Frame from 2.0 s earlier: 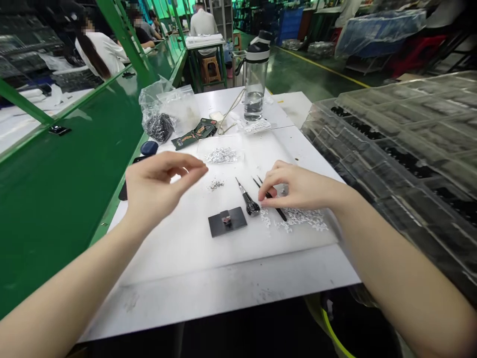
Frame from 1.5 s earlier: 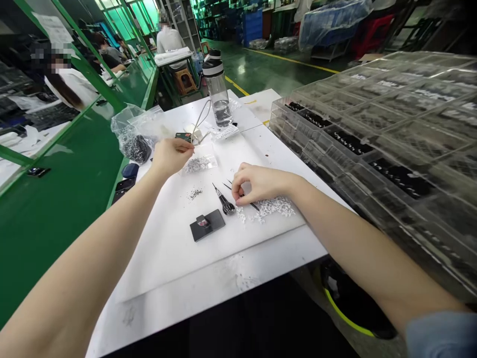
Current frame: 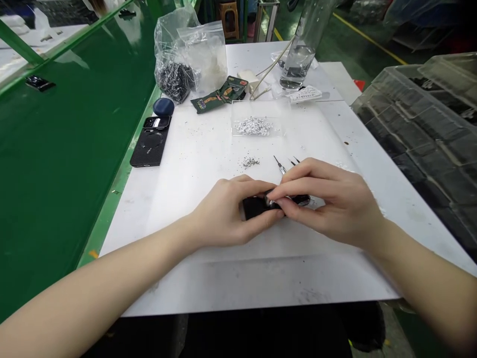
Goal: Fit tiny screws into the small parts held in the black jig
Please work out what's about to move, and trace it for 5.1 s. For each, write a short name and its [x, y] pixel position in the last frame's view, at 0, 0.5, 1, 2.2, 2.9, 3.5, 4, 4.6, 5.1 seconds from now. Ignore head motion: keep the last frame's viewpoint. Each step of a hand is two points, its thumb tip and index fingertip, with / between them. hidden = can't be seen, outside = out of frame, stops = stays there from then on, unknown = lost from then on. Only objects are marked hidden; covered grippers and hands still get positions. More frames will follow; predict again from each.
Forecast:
black tweezers: [298, 165] [298, 165] [298, 165] [301, 157] [293, 166] [323, 160] [331, 180] stops
small white plastic part: [269, 201] [275, 208] [275, 208] [276, 218] [279, 218] [270, 205] stops
left hand: [280, 215]/[286, 203] [274, 215]/[291, 208] [274, 215]/[287, 207] [271, 222]/[289, 211] [273, 220]/[289, 215] [269, 211]/[282, 201] [270, 207]/[263, 222] stops
right hand: [283, 199]/[272, 202] [290, 195]/[285, 193] [296, 180]/[286, 159] [259, 167]/[253, 161] [258, 171]/[252, 167] [287, 164]/[285, 161] [292, 200]/[285, 191] [290, 202]/[283, 192] [293, 200]/[288, 194]

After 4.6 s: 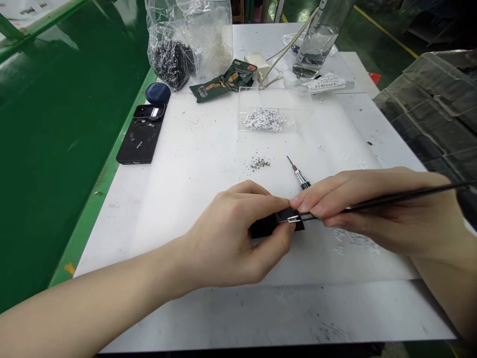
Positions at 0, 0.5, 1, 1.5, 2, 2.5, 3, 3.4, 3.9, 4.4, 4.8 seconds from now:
black tweezers: [384, 200] [382, 196] [381, 196] [380, 195] [381, 191] [382, 190] [385, 185] [384, 188] [385, 200] [336, 167] [320, 176]
small white plastic part: [290, 221] [290, 221] [291, 221] [290, 219] [291, 219] [291, 219] [291, 220] [291, 220] [292, 221] [310, 271] [310, 269]
left hand: [289, 227]/[282, 246] [288, 228]/[281, 245] [288, 227]/[283, 243] [290, 228]/[281, 245] [290, 228]/[278, 245] [290, 229]/[282, 246] [289, 226]/[285, 242] [289, 228]/[285, 243] [289, 229]/[284, 245] [303, 274]/[320, 267] [300, 276]/[300, 282]

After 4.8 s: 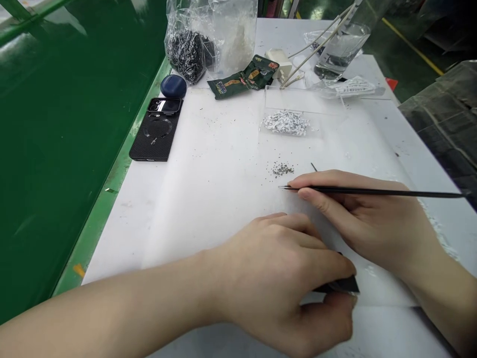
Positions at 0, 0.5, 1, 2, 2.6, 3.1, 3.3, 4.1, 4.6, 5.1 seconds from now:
black tweezers: [371, 192] [469, 186] outside [474, 222] [469, 234] [389, 192] [368, 182] [358, 195] [357, 195] [427, 182]
small white plastic part: [352, 293] [333, 259] [327, 241] [332, 243] [333, 245] hidden hidden hidden hidden hidden
left hand: [342, 301]/[337, 306] [333, 265]/[349, 252] [325, 253]/[333, 251] [333, 252]/[328, 268] [338, 254]/[332, 270] [354, 292]/[366, 283] [365, 321]/[357, 308] [369, 325]/[354, 309] [364, 324]/[362, 303] [342, 265]/[356, 246]
right hand: [304, 192]/[294, 186] [396, 187]/[382, 186] [376, 234]/[376, 237] [382, 237]/[382, 241] [375, 244]/[376, 245] unknown

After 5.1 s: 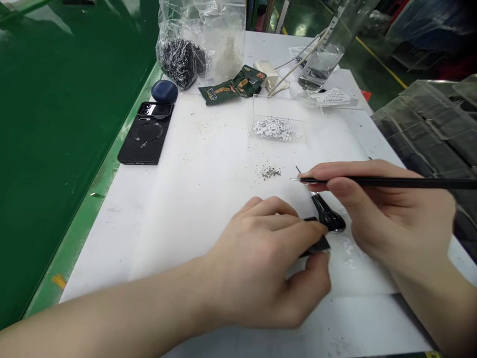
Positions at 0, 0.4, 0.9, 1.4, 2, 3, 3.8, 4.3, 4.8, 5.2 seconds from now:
black tweezers: [388, 182] [439, 214] [425, 228] [421, 231] [422, 228] hidden [423, 229] [421, 230] [374, 221] [354, 217]
left hand: [323, 259]/[335, 241] [310, 239]/[319, 238] [313, 240]/[310, 255] [312, 239]/[309, 251] [315, 241]/[308, 255] [313, 241]/[301, 257] [313, 242]/[303, 258] [312, 242]/[301, 259] [316, 241]/[324, 239] [319, 250]/[329, 235]
right hand: [328, 188]/[317, 177] [388, 225]/[389, 220] [354, 235]/[352, 233] [359, 242]/[349, 239] [358, 237]/[355, 240] unknown

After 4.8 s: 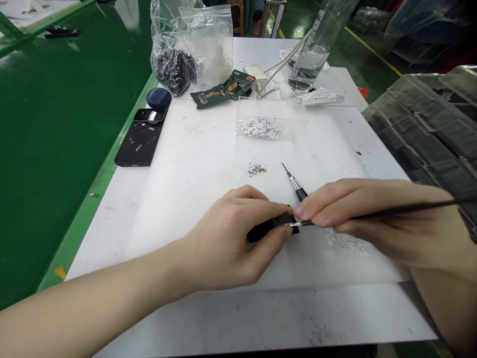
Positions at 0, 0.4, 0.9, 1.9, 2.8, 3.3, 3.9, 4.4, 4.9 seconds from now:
black-handled precision screwdriver: [300, 193] [300, 193] [309, 199] [324, 200] [326, 196] [298, 204] stops
black tweezers: [342, 210] [329, 208] stops
small white plastic part: [287, 226] [290, 230] [290, 231] [291, 232] [289, 232] [300, 236] [257, 91] hidden hidden
left hand: [287, 231]/[298, 229] [290, 239]/[303, 226] [294, 240]/[303, 228] [291, 242]/[297, 240] [288, 239]/[304, 217] [283, 231]/[299, 242] [260, 89]/[252, 83] [280, 207]/[309, 188] [258, 208]/[226, 226]

